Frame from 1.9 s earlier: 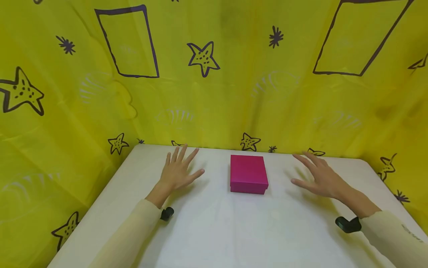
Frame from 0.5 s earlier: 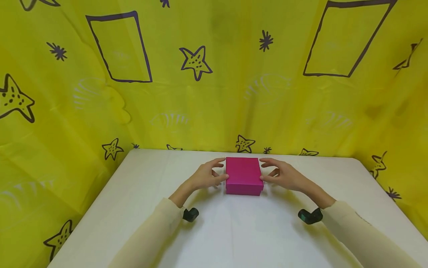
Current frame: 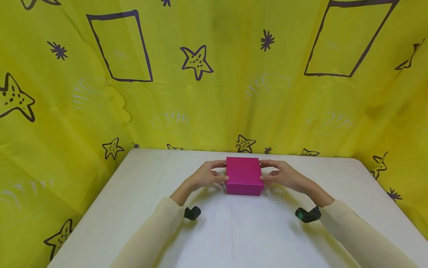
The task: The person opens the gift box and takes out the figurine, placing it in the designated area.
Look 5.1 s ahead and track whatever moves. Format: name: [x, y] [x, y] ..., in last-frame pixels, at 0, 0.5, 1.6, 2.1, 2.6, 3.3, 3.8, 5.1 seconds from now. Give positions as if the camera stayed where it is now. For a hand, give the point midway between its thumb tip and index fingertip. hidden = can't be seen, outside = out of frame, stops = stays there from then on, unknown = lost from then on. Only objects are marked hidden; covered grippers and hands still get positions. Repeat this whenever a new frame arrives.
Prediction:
pink gift box lid: [244, 172] [244, 172] [245, 168] [247, 161] [247, 153] [249, 145] [248, 148] [233, 158]
left hand: [232, 170] [233, 170] [233, 167] [234, 160] [234, 152] [236, 144] [233, 145] [217, 161]
right hand: [263, 171] [262, 170] [263, 168] [266, 160] [268, 151] [269, 142] [271, 145] [255, 162]

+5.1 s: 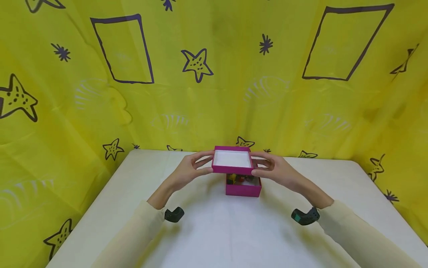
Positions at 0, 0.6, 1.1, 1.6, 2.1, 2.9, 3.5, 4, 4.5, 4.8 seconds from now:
pink gift box lid: [232, 159] [209, 165] [192, 167] [186, 169] [180, 173] [178, 177] stops
left hand: [216, 162] [194, 168] [177, 170] [171, 172] [166, 177] [164, 181] [164, 182] [164, 181] [163, 178] [162, 170]
right hand: [254, 163] [230, 169] [211, 171] [205, 172] [198, 177] [194, 181] [194, 182] [194, 182] [194, 180] [195, 178]

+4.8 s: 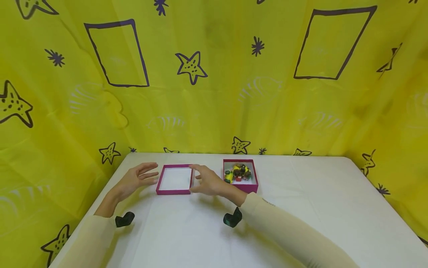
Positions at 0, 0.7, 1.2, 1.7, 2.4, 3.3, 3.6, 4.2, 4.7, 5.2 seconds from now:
left hand: [159, 172] [167, 167] [179, 166] [199, 167] [220, 170] [229, 174] stops
right hand: [192, 178] [202, 173] [218, 169] [234, 167] [245, 168] [245, 173] [246, 174] [246, 173] [246, 173] [248, 170]

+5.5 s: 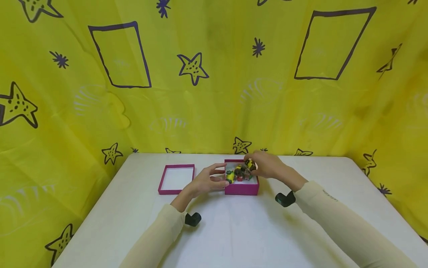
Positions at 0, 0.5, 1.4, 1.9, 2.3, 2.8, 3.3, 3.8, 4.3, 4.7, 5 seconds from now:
yellow minion figurine with goggles: [251, 165] [253, 162] [267, 174] [274, 187] [274, 195] [274, 203] stops
right hand: [251, 169] [254, 165] [270, 177] [277, 190] [277, 198] [276, 206] stops

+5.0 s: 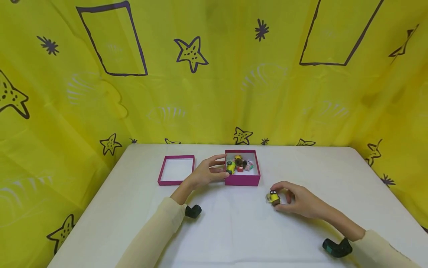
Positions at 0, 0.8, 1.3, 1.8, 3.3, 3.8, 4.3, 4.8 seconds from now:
right hand: [277, 199] [281, 185] [271, 168] [257, 159] [240, 163] stops

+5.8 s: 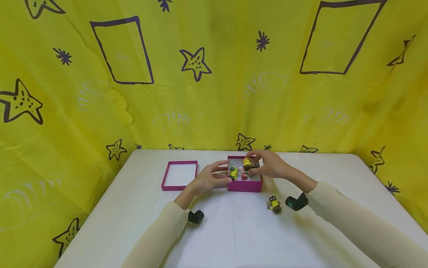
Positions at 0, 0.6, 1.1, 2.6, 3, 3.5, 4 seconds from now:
yellow and brown minion figurine: [249, 164] [265, 168] [279, 178] [287, 204] stops
right hand: [251, 166] [266, 172] [280, 181] [288, 206] stops

